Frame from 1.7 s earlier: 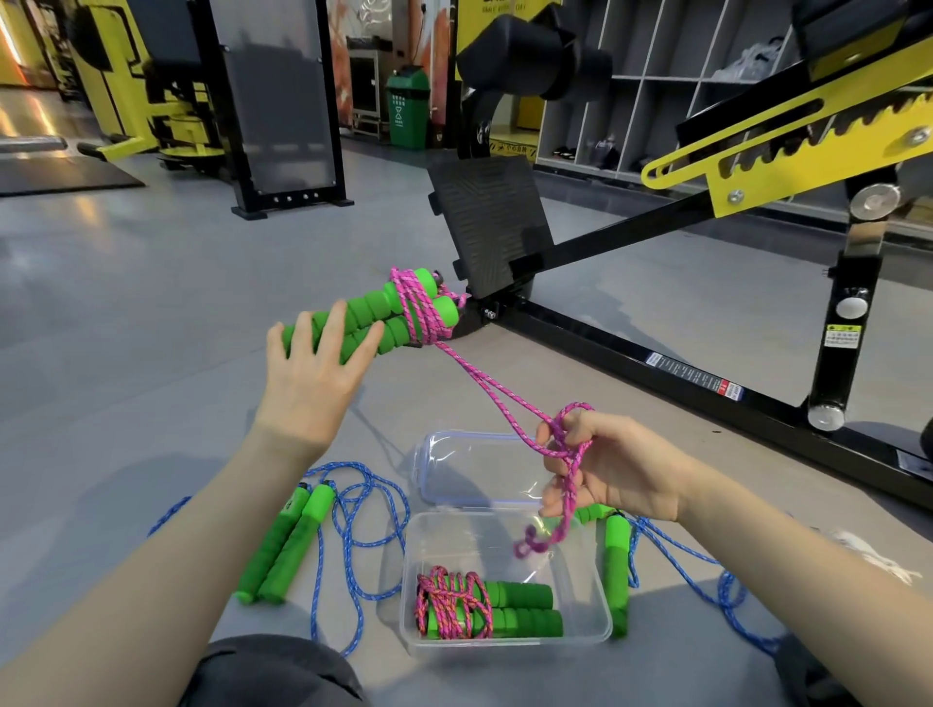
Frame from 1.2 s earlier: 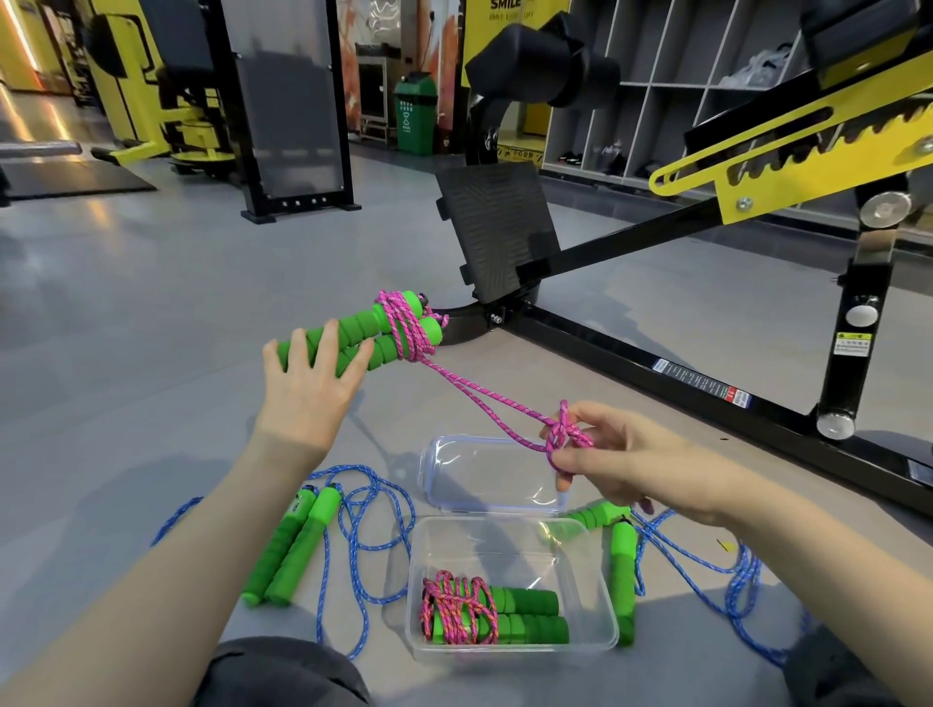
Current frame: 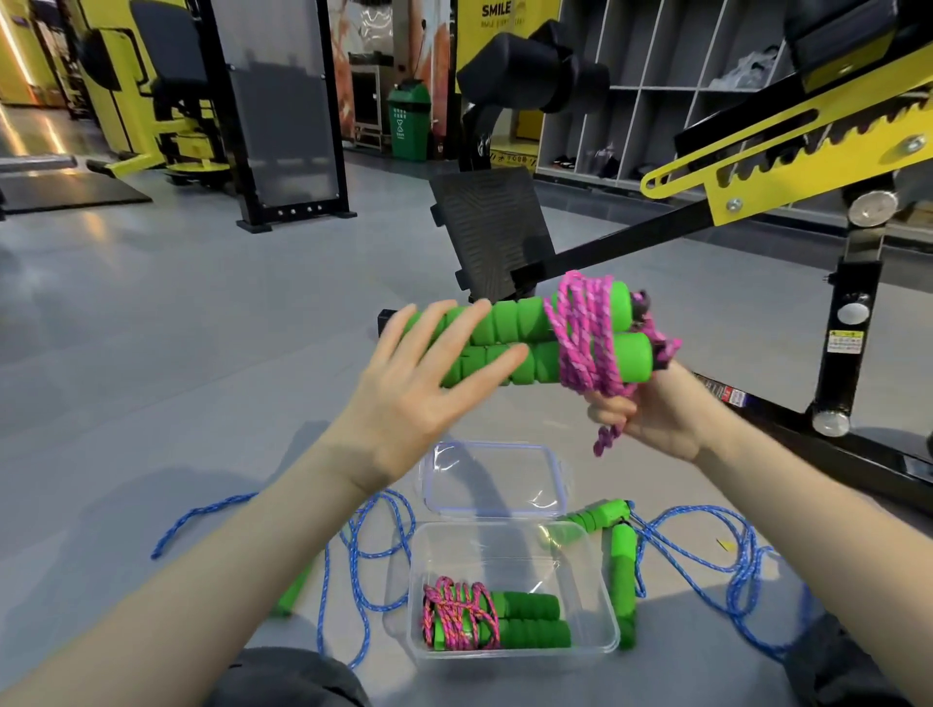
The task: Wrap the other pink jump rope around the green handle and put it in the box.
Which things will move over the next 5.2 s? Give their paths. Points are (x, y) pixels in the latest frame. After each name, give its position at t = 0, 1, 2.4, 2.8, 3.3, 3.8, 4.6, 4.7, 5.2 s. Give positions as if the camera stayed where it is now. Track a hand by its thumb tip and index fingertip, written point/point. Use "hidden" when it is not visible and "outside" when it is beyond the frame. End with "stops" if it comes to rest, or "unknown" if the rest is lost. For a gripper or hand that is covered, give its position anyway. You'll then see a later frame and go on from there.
pink jump rope with green handles: (551, 340) (458, 362) (573, 382) (541, 379) (544, 392) (551, 394) (522, 517) (527, 534) (516, 564)
left hand: (461, 346)/(506, 330) (365, 427)/(430, 363) (480, 397)/(531, 370) (460, 410)/(507, 374) (459, 435)/(511, 392) (465, 417)/(512, 389) (448, 547)/(496, 513) (430, 594)/(492, 535) (442, 595)/(497, 560)
right hand: (593, 351)/(607, 375) (541, 423)/(551, 467) (630, 339)/(588, 322) (653, 312)/(575, 361) (595, 389)/(596, 334) (576, 416)/(585, 330) (546, 530)/(520, 487) (543, 545)/(523, 507) (532, 566)/(520, 542)

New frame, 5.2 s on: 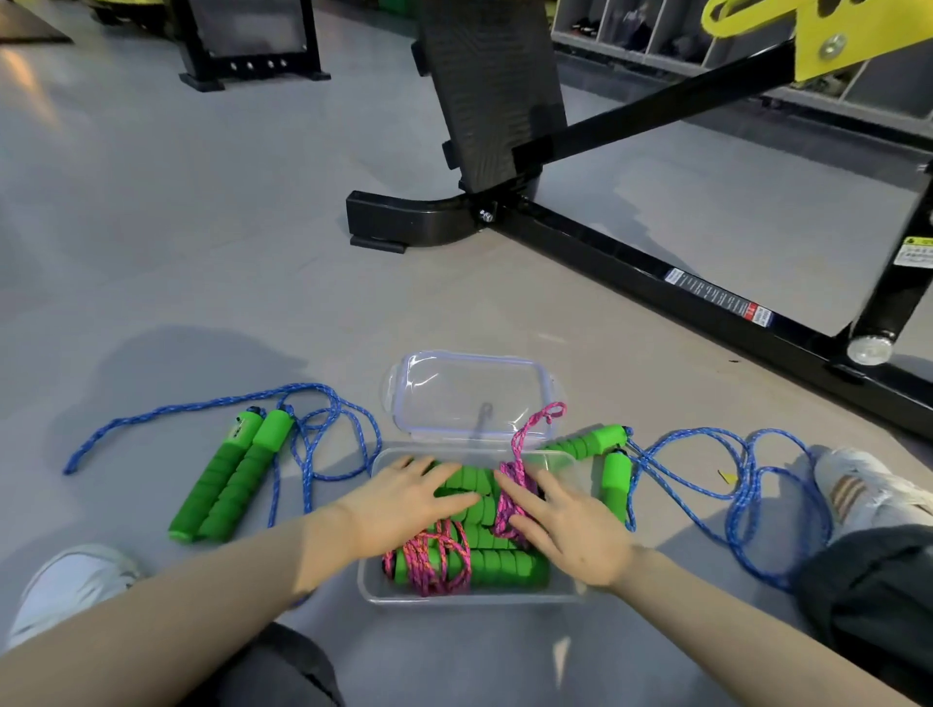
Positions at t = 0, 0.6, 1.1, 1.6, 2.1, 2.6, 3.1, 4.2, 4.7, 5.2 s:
left hand: (406, 526)/(471, 491) (446, 515)/(484, 481) (441, 507)/(481, 476) (491, 557)/(457, 536) (479, 580)/(475, 527) (482, 570)/(531, 498) (521, 585)/(532, 499) (518, 572)/(521, 482) (523, 580)/(519, 479) (484, 569)/(447, 484)
right hand: (511, 504)/(500, 472) (510, 509)/(521, 503) (516, 519)/(502, 485) (518, 529)/(505, 488) (533, 534)/(518, 510) (536, 489)/(532, 504) (561, 428)/(562, 414) (577, 556)/(572, 531) (541, 511)/(534, 479) (508, 503)/(505, 460)

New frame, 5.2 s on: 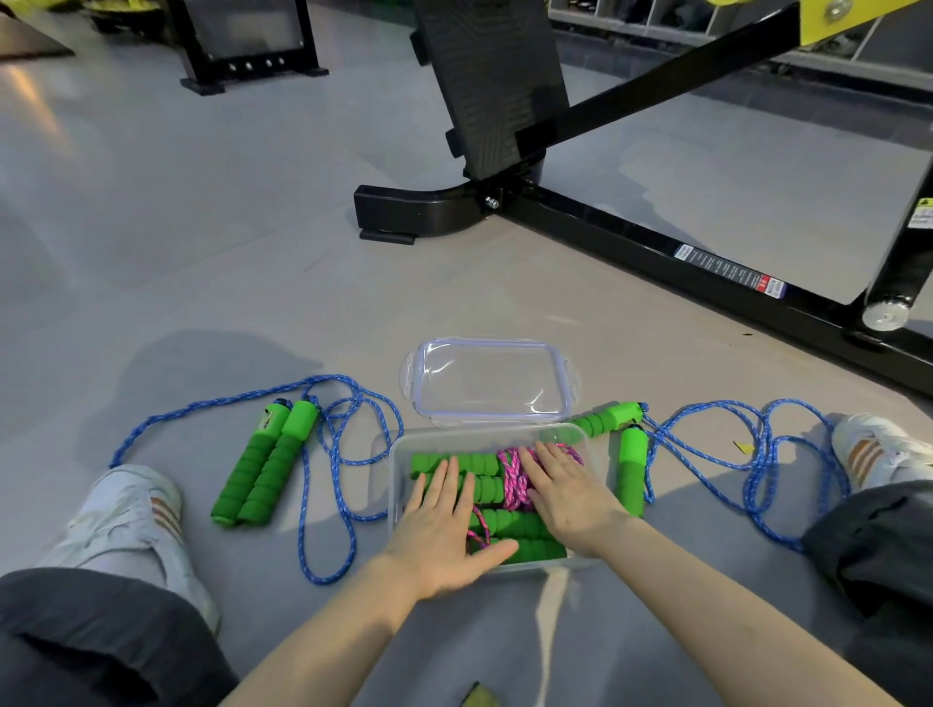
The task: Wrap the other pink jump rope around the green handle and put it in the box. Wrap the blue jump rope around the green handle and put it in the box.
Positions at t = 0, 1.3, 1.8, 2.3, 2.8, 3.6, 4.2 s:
blue jump rope with green handles: (276, 453) (276, 453) (276, 453) (276, 453) (276, 453) (310, 473) (301, 477)
left hand: (509, 541)/(469, 464) (526, 540)/(468, 464) (517, 533)/(461, 471) (528, 578)/(477, 468) (332, 462)/(326, 445) (264, 584)/(276, 515) (275, 534)/(298, 462)
right hand: (528, 480)/(523, 439) (517, 467)/(552, 443) (507, 469)/(551, 443) (508, 462)/(550, 450) (399, 440)/(413, 416) (361, 463)/(316, 441) (339, 454)/(311, 441)

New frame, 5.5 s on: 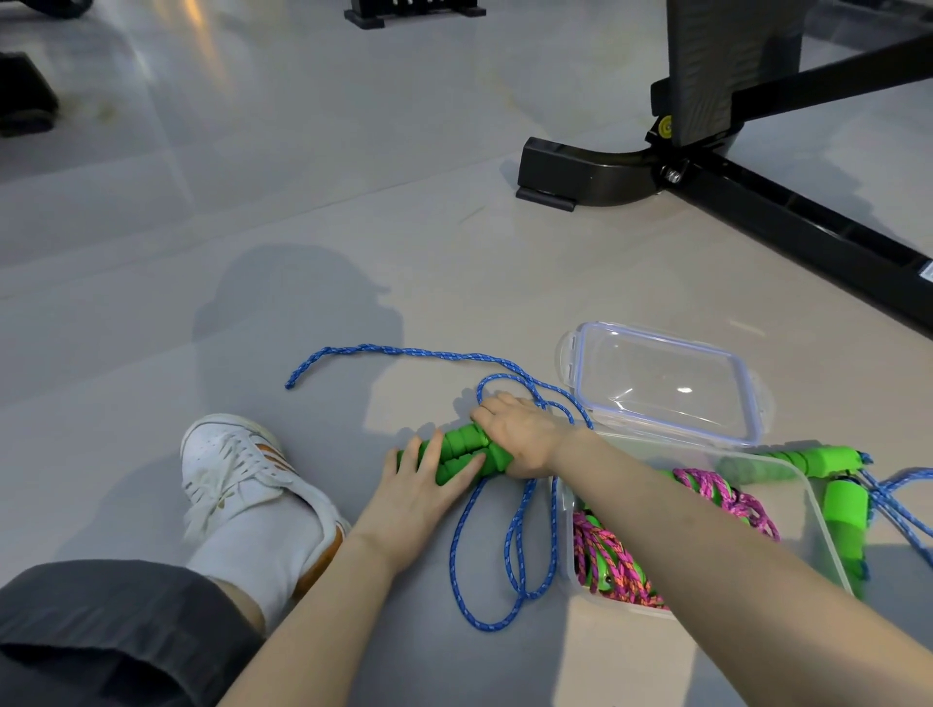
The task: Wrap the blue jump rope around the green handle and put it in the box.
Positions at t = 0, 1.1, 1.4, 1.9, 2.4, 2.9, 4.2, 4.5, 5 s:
blue jump rope with green handles: (464, 453) (521, 316) (687, 190) outside (808, 388) (797, 420) (818, 395) (724, 296) (609, 219)
left hand: (424, 495)/(480, 439) (449, 350)/(538, 313) (556, 206)/(737, 181) (887, 242)/outside (689, 396)/(838, 383) (711, 427)/(821, 431) (723, 406)/(823, 404) (642, 317)/(707, 307) (541, 246)/(599, 234)
right hand: (501, 454)/(478, 421) (562, 354)/(545, 278) (732, 276)/(740, 136) outside (867, 464)/(846, 345) (846, 482)/(812, 374) outside/(839, 333) (885, 397)/(879, 417) outside

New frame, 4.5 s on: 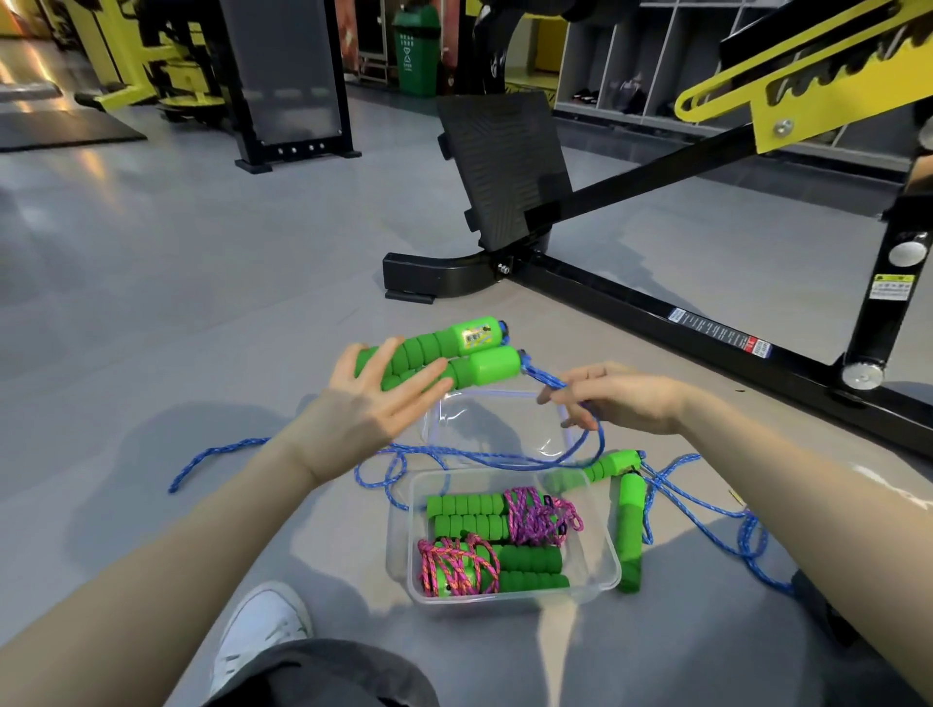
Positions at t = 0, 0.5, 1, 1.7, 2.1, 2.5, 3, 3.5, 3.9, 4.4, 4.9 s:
blue jump rope with green handles: (449, 359) (370, 323) (390, 314) (432, 342) (458, 363) (499, 343) (528, 395) (525, 349) (483, 331) (510, 364) (608, 361)
left hand: (391, 379)/(437, 367) (321, 346)/(364, 333) (337, 346)/(376, 326) (376, 374)/(425, 349) (409, 387)/(451, 369) (443, 375)/(488, 351) (471, 411)/(519, 400) (458, 381)/(519, 362) (430, 359)/(472, 340) (448, 381)/(497, 372) (532, 388)/(589, 371)
right hand: (545, 404)/(552, 416) (688, 200)/(671, 207) (799, 30)/(770, 27) (629, 456)/(608, 453) (617, 479)/(602, 474) (696, 523)/(692, 530) (631, 482)/(634, 396) (556, 375)/(546, 390) (536, 392)/(554, 406) (542, 325)/(557, 338) (584, 298)/(580, 316)

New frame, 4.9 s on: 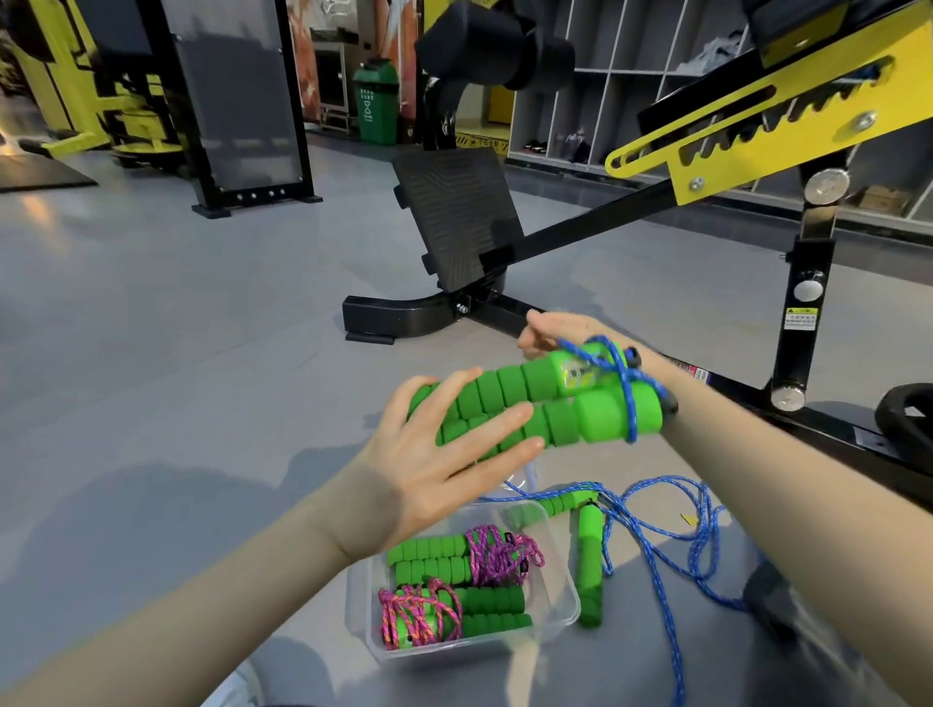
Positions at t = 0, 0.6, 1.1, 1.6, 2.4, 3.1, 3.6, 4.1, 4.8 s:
blue jump rope with green handles: (547, 401) (434, 336) (462, 372) (578, 425) (457, 345) (478, 412) (544, 412) (455, 341) (469, 383)
left hand: (474, 431)/(525, 413) (367, 376)/(427, 346) (400, 397)/(455, 381) (508, 451)/(555, 439) (405, 374)/(456, 356) (419, 423)/(465, 417) (477, 442)/(521, 428) (396, 372)/(449, 350) (410, 401)/(461, 390)
right hand: (524, 342)/(523, 358) (527, 390)/(506, 397) (528, 368)/(531, 373) (522, 307)/(528, 337) (516, 413)/(513, 429) (544, 333)/(518, 337) (541, 354)/(531, 335) (540, 386)/(541, 409) (577, 312)/(574, 335)

